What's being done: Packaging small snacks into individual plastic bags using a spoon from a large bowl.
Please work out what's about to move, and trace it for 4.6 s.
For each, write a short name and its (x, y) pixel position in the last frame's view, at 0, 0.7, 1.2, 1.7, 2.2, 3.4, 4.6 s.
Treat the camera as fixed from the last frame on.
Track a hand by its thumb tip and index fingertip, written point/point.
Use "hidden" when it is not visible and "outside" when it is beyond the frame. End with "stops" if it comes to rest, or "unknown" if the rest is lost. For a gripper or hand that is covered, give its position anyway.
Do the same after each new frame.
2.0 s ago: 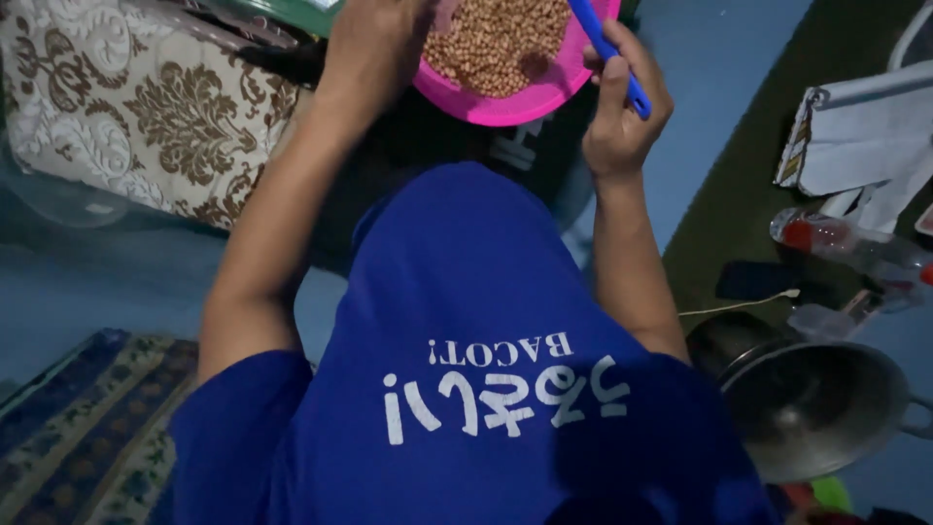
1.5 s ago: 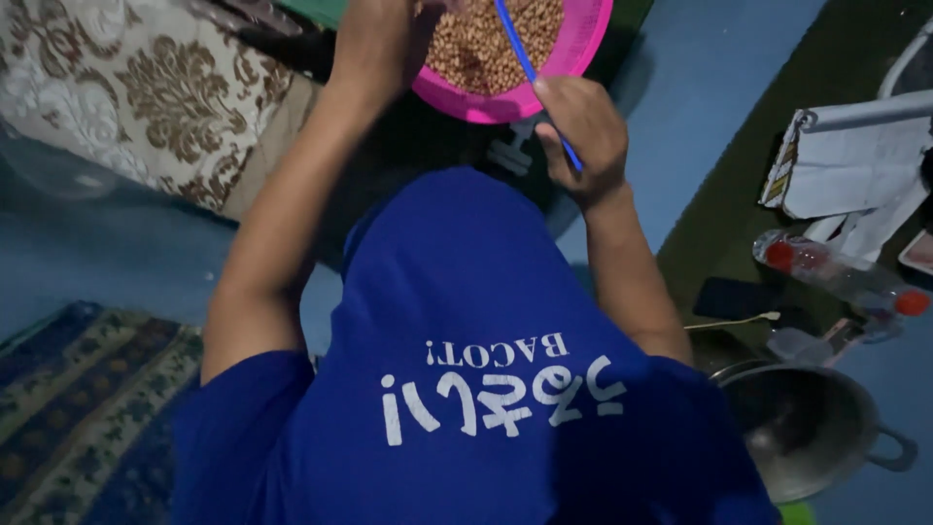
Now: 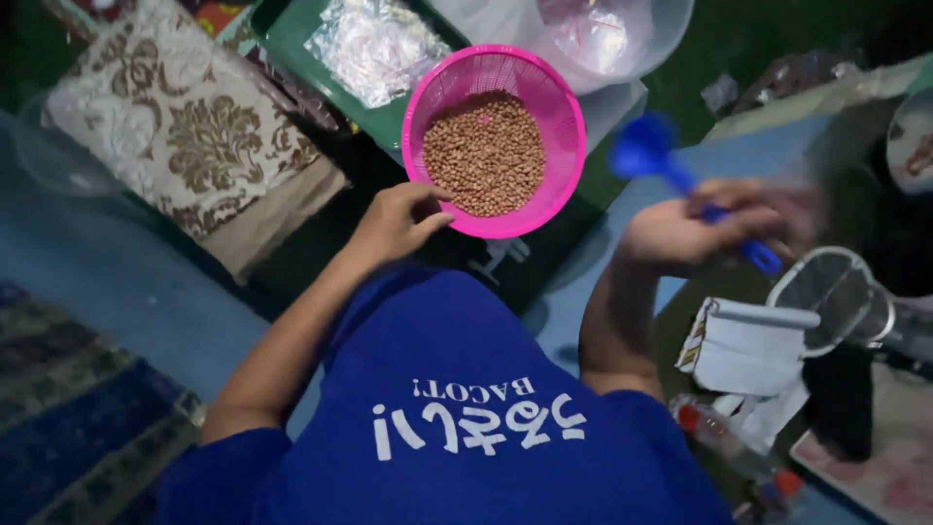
blue plastic spoon: (685, 182) (510, 174) (500, 190) (498, 154) (462, 176) (445, 206) (546, 120)
small clear plastic bag: hidden hidden hidden hidden (413, 164) (402, 152) (391, 99)
left hand: (448, 223)/(447, 201) (341, 84)/(337, 66) unknown
right hand: (757, 208)/(776, 197) (453, 157)/(464, 150) (445, 168)/(462, 166) (451, 143)/(458, 118) (419, 178)/(422, 169) (406, 168)/(412, 164) (533, 114)/(529, 109)

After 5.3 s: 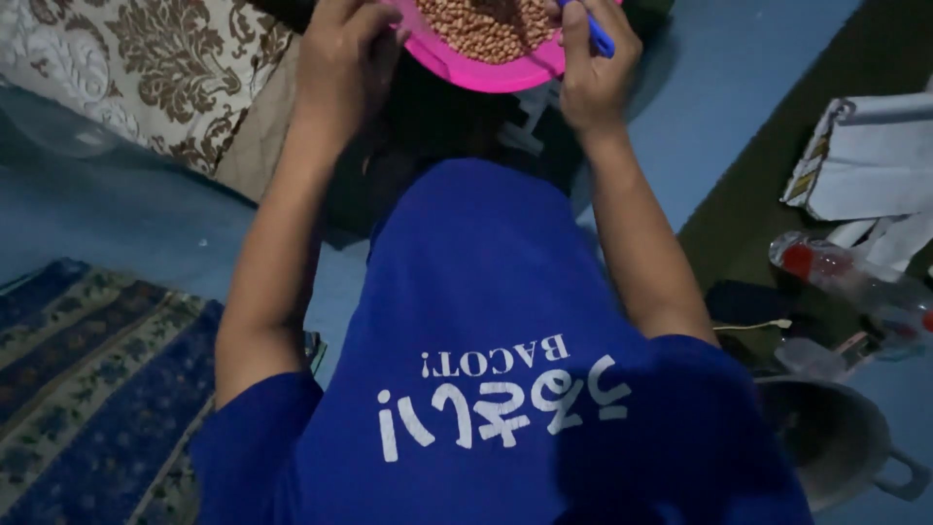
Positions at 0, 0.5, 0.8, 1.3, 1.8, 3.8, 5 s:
blue plastic spoon: (586, 19) (503, 44) (572, 63) (526, 96) (541, 125) (449, 126) (535, 104)
small clear plastic bag: (399, 20) outside outside (465, 83) (474, 103) hidden hidden
left hand: (403, 33)/(397, 16) outside outside (457, 97)/(465, 66) (468, 115)/(465, 109) unknown
right hand: (573, 12)/outside (513, 103)/(519, 62) (606, 119)/(588, 105) (479, 97)/(481, 84) (478, 114)/(481, 108) (410, 115)/(421, 108) (454, 58)/(468, 70)

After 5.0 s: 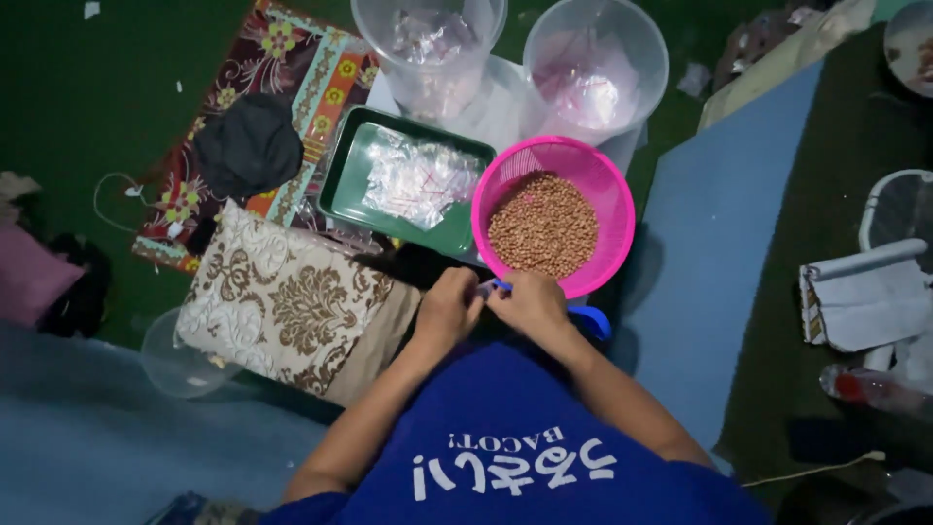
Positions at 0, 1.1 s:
blue plastic spoon: (564, 312) (521, 209)
small clear plastic bag: (484, 289) (451, 252)
left hand: (481, 291)/(478, 291) (447, 263)/(448, 256)
right hand: (501, 291)/(512, 297) (525, 222)/(522, 200)

